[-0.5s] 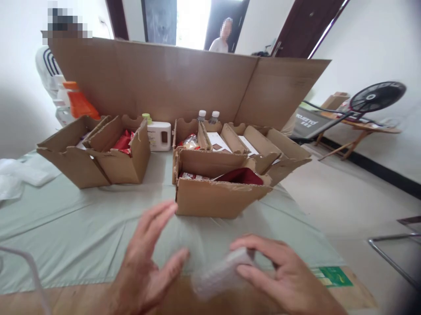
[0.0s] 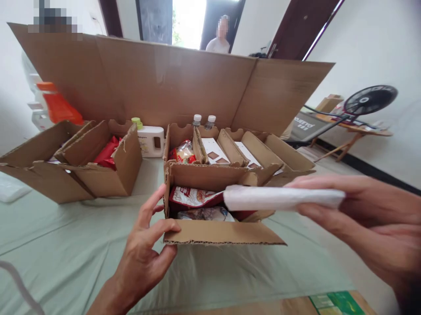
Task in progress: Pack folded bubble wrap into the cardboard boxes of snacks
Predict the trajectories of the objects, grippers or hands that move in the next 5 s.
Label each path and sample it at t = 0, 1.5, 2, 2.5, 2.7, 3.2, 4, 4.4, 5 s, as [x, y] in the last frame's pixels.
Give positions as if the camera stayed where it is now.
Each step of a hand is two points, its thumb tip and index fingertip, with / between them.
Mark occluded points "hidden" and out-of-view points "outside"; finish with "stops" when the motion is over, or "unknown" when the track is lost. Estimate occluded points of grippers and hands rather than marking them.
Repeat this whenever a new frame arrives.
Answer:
rolled bubble wrap: [283, 198] hidden hidden [142, 160] stops
cardboard box with maroon and white snack bags: [217, 206] [209, 199] [161, 190] [132, 217] [122, 223] [113, 210] [127, 194] [143, 164] [149, 153]
left hand: [164, 235]/[180, 232] [189, 223]/[175, 189] [117, 243]/[118, 203] unknown
right hand: [287, 197]/[279, 185] [234, 223]/[229, 209] [207, 244]/[205, 228] [170, 257]/[174, 222] [153, 221]/[165, 186] [151, 194]/[161, 170] [156, 194]/[156, 182] [169, 197]/[167, 190] [164, 198]/[162, 194]

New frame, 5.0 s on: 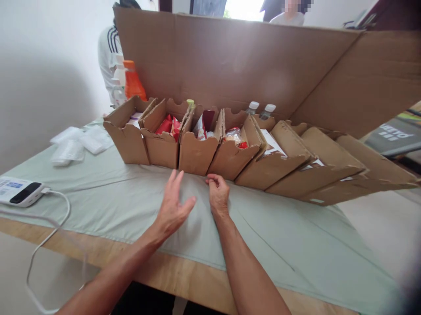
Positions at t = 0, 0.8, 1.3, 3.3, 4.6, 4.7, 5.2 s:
cardboard box with bright red snack bags: [164, 134] [151, 131] [190, 201] [237, 180] stops
bubble wrap strip: hidden hidden hidden [68, 137] [141, 236] [171, 250] [233, 268]
left hand: [191, 195]/[183, 172] [142, 195]/[131, 178] [130, 205]/[118, 187] [121, 210]/[126, 198] [145, 239]/[153, 211] [163, 242]/[166, 211] [205, 247]/[218, 232]
right hand: [211, 180]/[207, 176] [164, 142]/[159, 143] [257, 221]/[255, 205] [155, 219]/[150, 214] [170, 245]/[175, 217] [191, 241]/[189, 232] [247, 274]/[238, 276]

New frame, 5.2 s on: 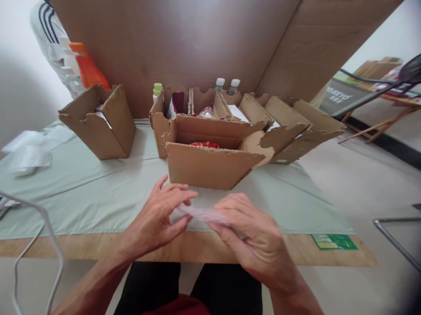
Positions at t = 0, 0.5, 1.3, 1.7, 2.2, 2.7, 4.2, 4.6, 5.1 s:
bubble wrap strip: [203, 215] [206, 218] [209, 217] [210, 220] [204, 221] [182, 232] [150, 204] stops
left hand: [185, 212]/[196, 197] [166, 207]/[167, 192] [183, 185]/[173, 165] [182, 215]/[184, 213] [170, 207]/[171, 200] [149, 242]/[150, 218] [138, 225]/[141, 210] [136, 238]/[137, 221] [139, 222]/[140, 210]
right hand: [216, 219]/[208, 222] [253, 209]/[254, 202] [242, 181]/[240, 175] [200, 230]/[193, 215] [252, 212]/[251, 202] [221, 204]/[215, 203] [165, 223]/[159, 208] [166, 229]/[156, 231] [165, 225]/[157, 221]

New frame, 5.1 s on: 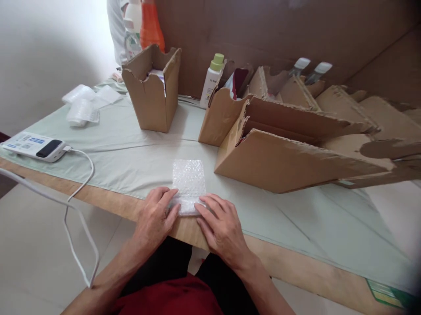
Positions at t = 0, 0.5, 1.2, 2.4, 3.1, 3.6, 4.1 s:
cardboard box with bright red snack bags: [293, 151] [293, 151] [293, 151] [304, 157] [302, 144] [290, 157] [285, 166]
bubble wrap strip: [189, 189] [190, 195] [191, 195] outside [309, 159] stops
left hand: [177, 203]/[179, 192] [177, 203]/[181, 193] [174, 200]/[169, 184] [251, 171]/[268, 170] [249, 175]/[256, 143] [263, 166]/[246, 143] [232, 198]/[215, 166]
right hand: [204, 215]/[196, 208] [206, 216]/[200, 205] [204, 207]/[198, 198] outside [346, 147]/[335, 145] [324, 182]/[313, 184] [346, 225]/[335, 231]

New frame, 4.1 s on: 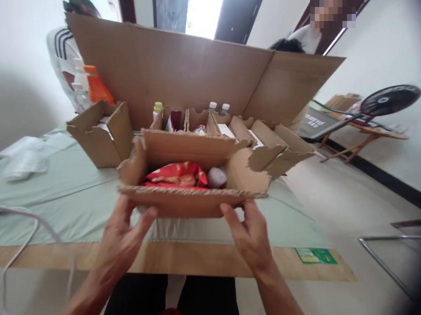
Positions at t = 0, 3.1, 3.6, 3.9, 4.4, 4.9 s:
cardboard box with bright red snack bags: [191, 178] [151, 200] [143, 174] [127, 169] [137, 169] [128, 152]
right hand: [231, 208]/[233, 214] [174, 219]/[174, 219] [162, 211]/[157, 203] [151, 207]/[147, 191] [153, 207]/[148, 195] [151, 186]/[151, 172]

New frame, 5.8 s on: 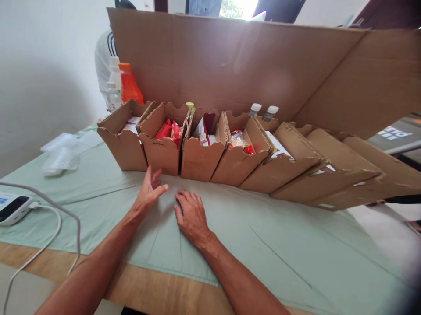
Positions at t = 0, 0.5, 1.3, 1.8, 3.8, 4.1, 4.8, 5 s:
cardboard box with white and purple packs: [126, 135] [126, 135] [106, 147] [172, 223] [219, 176] stops
bubble wrap sheet: hidden hidden [86, 139] [86, 139] [86, 139] [86, 139] [76, 143] [76, 167]
left hand: [169, 184]/[151, 164] [142, 215]/[138, 195] [84, 226]/[70, 212] [106, 247]/[104, 220] unknown
right hand: [176, 206]/[173, 197] [177, 201]/[170, 196] [113, 161]/[108, 164] [240, 231]/[239, 198] [105, 183]/[100, 178] [86, 151]/[84, 145] [85, 150]/[89, 136] [94, 190]/[100, 166]

